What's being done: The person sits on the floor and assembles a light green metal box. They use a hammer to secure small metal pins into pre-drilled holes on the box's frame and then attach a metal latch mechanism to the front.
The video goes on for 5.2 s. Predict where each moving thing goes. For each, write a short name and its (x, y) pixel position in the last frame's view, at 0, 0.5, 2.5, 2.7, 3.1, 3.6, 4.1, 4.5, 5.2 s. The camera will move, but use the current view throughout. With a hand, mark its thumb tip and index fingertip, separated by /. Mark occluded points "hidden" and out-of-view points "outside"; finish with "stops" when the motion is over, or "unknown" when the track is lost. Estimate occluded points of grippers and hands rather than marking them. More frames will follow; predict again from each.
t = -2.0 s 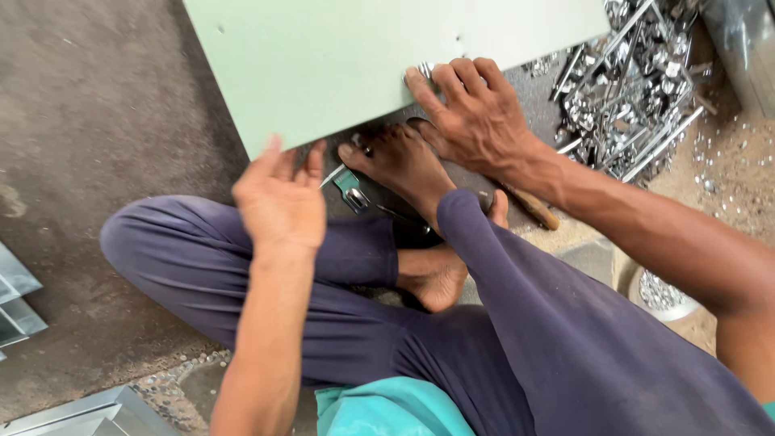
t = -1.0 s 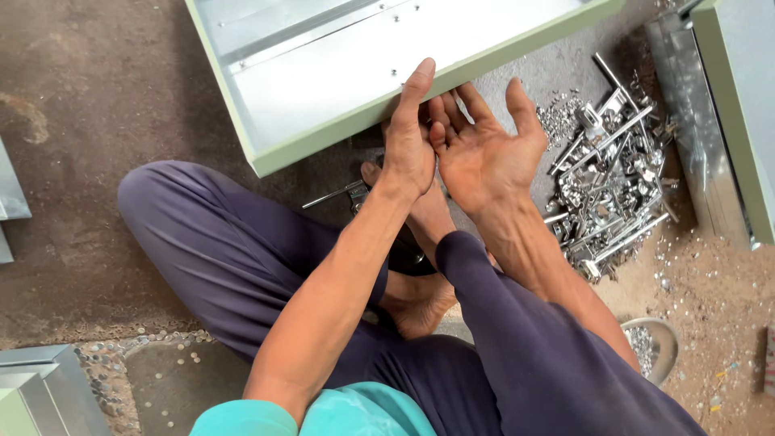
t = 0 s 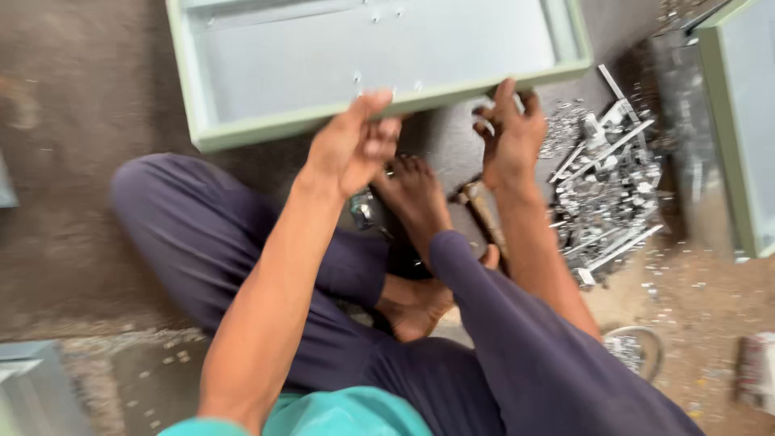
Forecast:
light green metal box panel: (375, 55) (365, 85) outside outside outside outside (383, 14) (373, 46) (369, 81)
left hand: (382, 98)/(384, 102) (391, 125)/(393, 124) unknown
right hand: (503, 89)/(493, 93) (492, 105)/(492, 111) outside outside outside outside (442, 71)/(441, 53) (459, 107)/(443, 123) (449, 117)/(441, 129)

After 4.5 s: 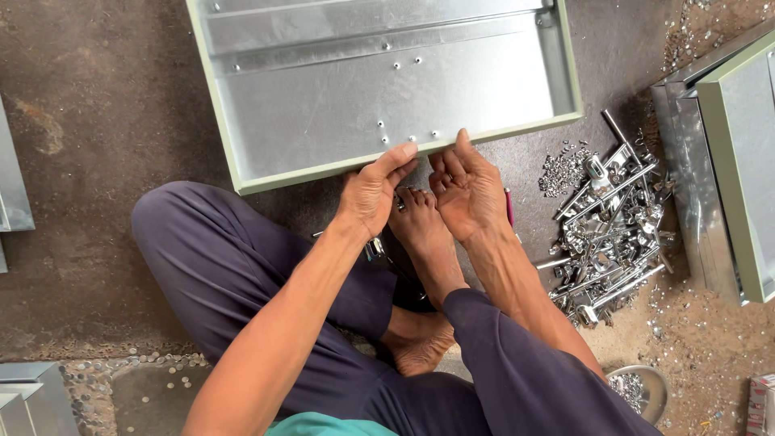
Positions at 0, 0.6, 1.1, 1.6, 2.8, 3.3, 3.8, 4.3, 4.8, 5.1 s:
light green metal box panel: (387, 73) (382, 105) (384, 111) (379, 116) (384, 118) (379, 107) (366, 111) (378, 122) (387, 129) (385, 128)
wooden-handled hammer: (495, 244) (495, 244) (495, 244) (495, 244) (495, 244) (495, 244) (495, 244) (507, 250) (477, 175) (506, 175)
left hand: (405, 152)/(405, 148) (394, 159)/(394, 153) (398, 165)/(401, 160) (404, 171)/(418, 172) (404, 178)/(409, 176) (399, 153)/(399, 148) (390, 158)/(393, 151) (389, 161)/(388, 153) stops
right hand: (467, 132)/(451, 147) (457, 141)/(449, 152) (458, 145)/(449, 155) (458, 151)/(447, 160) (460, 164)/(456, 171) (453, 139)/(448, 144) (394, 216)/(381, 191) (398, 227)/(388, 206) stops

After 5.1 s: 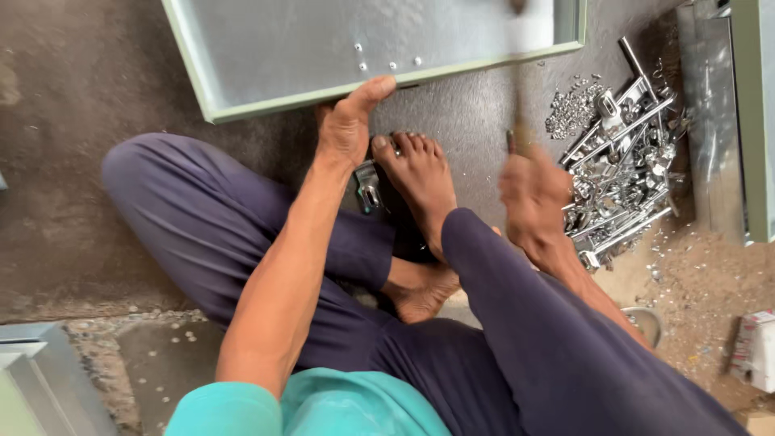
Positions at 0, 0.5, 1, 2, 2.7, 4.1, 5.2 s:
light green metal box panel: (375, 42) (366, 22) outside (403, 12) outside outside outside
wooden-handled hammer: (521, 91) (461, 119) outside (542, 62) (582, 95) (660, 118) (660, 118)
small silver latch bracket: (523, 172) (523, 172) (523, 172) hidden hidden (532, 106) (513, 79)
left hand: (383, 83)/(376, 68) (380, 81)/(377, 67) (437, 36)/(432, 37) (424, 52)/(410, 40) (428, 45)/(408, 34) (515, 118)/(514, 83) (492, 99)/(492, 94)
right hand: (390, 159)/(385, 139) (457, 159)/(454, 167) (500, 28)/(528, 24) (397, 156)/(388, 134) (398, 152)/(386, 130) (597, 44)/(602, 48) (520, 95)/(520, 88)

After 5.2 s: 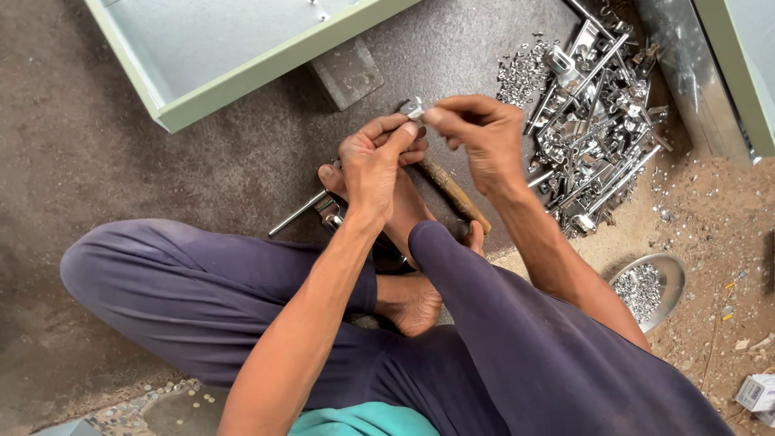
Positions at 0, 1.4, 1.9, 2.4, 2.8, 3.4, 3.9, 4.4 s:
light green metal box panel: (230, 42) hidden outside outside outside outside outside (326, 32)
small silver latch bracket: (414, 110) outside outside outside hidden hidden hidden hidden
right hand: (436, 116)/(437, 107) outside outside outside outside (380, 39)/(388, 43) (338, 99)/(363, 30) (421, 120)/(431, 102)

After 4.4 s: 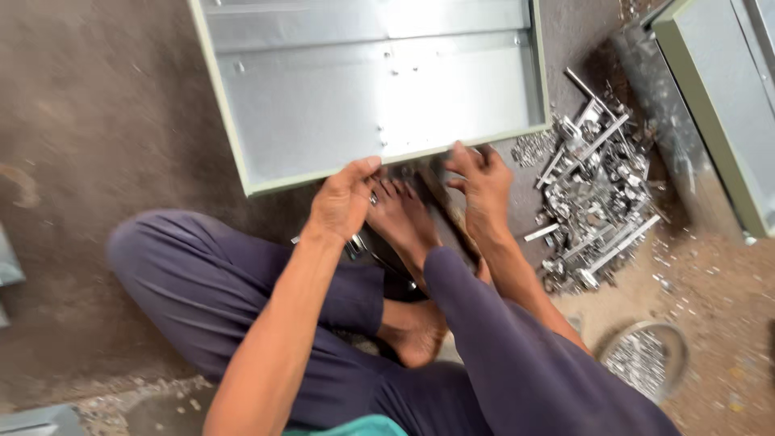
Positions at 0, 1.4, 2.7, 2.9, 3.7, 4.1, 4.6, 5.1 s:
light green metal box panel: (381, 73) (409, 101) (439, 22) (429, 6) (397, 79) (417, 87) (416, 105) (422, 99)
wooden-handled hammer: (446, 206) (431, 156) (459, 201) (459, 201) (459, 201) (484, 200) (446, 154) (675, 249)
gray metal anvil block: hidden hidden hidden (397, 96) (367, 162) stops
left hand: (370, 157)/(369, 150) (372, 152)/(363, 134) (369, 35)/(382, 53) (359, 26)/(355, 40) (245, 80)/(236, 86) (314, 116)/(286, 111) (313, 110)/(285, 102) (315, 108)/(283, 106)
right hand: (459, 152)/(467, 139) (422, 199)/(422, 205) (379, 99)/(396, 60) (383, 130)/(386, 75) (442, 195)/(451, 170) (501, 248)/(501, 237) (482, 222)/(448, 203) (389, 204)/(386, 180)

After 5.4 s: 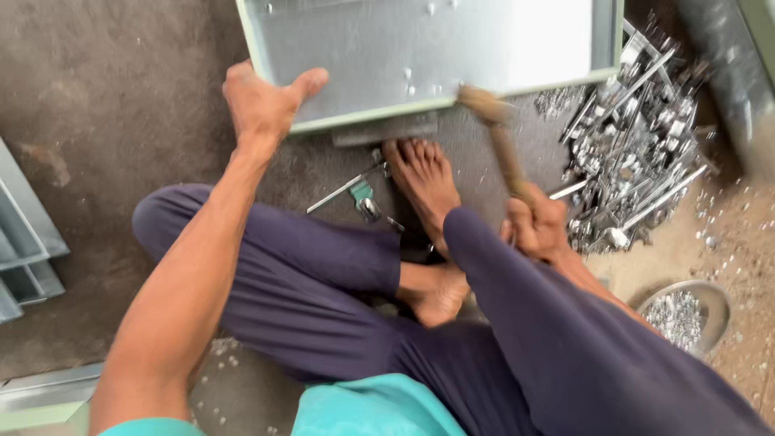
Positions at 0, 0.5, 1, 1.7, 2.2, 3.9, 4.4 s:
light green metal box panel: (436, 51) (459, 34) (453, 64) (445, 99) stops
wooden-handled hammer: (505, 155) (524, 188) stops
metal sliding latch with rod and hasp: (361, 194) (361, 194) (361, 194) (332, 173) (324, 122) (413, 26) (401, 22)
left hand: (324, 90)/(294, 83) (368, 111)/(372, 68) unknown
right hand: (506, 204)/(502, 204) (504, 215)/(509, 199) (436, 198)/(409, 152) (521, 186)/(515, 207) (571, 70)/(576, 67) (437, 14)/(442, 17) unknown

